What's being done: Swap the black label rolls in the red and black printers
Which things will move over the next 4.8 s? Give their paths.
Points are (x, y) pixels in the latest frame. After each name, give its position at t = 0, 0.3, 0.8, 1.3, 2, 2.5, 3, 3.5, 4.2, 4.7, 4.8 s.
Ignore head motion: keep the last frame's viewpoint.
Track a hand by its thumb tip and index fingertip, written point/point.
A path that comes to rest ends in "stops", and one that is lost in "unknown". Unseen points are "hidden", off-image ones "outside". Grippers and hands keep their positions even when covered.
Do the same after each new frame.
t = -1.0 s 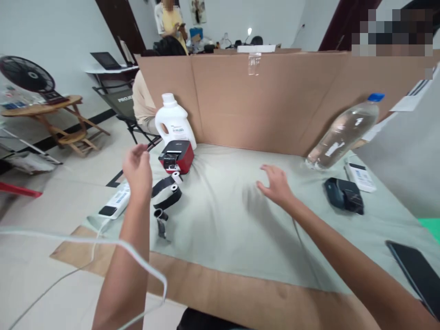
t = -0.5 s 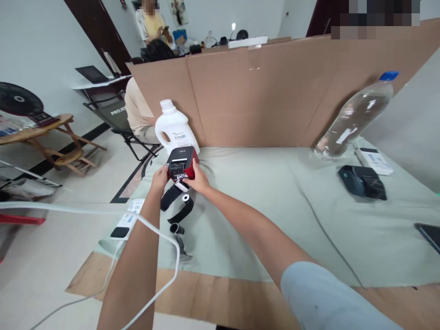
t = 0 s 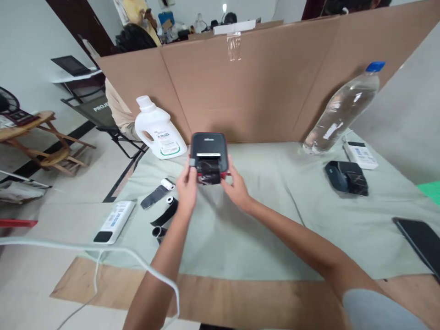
red and black label printer: (209, 154) (248, 177) (251, 178) (251, 178) (248, 183) (243, 185) (241, 181) stops
glossy black label roll: hidden hidden hidden (248, 191) (251, 184) (243, 183) (228, 176) (179, 197) (188, 207) stops
matte black label roll: (167, 211) (167, 211) (167, 211) (167, 211) (167, 211) (167, 211) (167, 211) (167, 211) (166, 210) (207, 188) (213, 194)
left hand: (194, 167)/(192, 157) (232, 189)/(229, 179) (236, 197)/(237, 187) (232, 197)/(237, 188) (231, 200)/(237, 189) (228, 200)/(235, 188) (218, 195)/(224, 187) (223, 191)/(228, 187) (225, 190)/(230, 186) (225, 194)/(230, 199) (223, 195)/(227, 202)
right hand: (219, 178)/(228, 155) (257, 200)/(264, 177) (256, 203)/(267, 181) (259, 202)/(264, 181) (244, 180)/(244, 180) (245, 167)/(238, 165) (229, 169)/(232, 167) (184, 196)/(178, 191) (174, 202)/(165, 204) (204, 177)/(210, 184) (218, 180)/(222, 186)

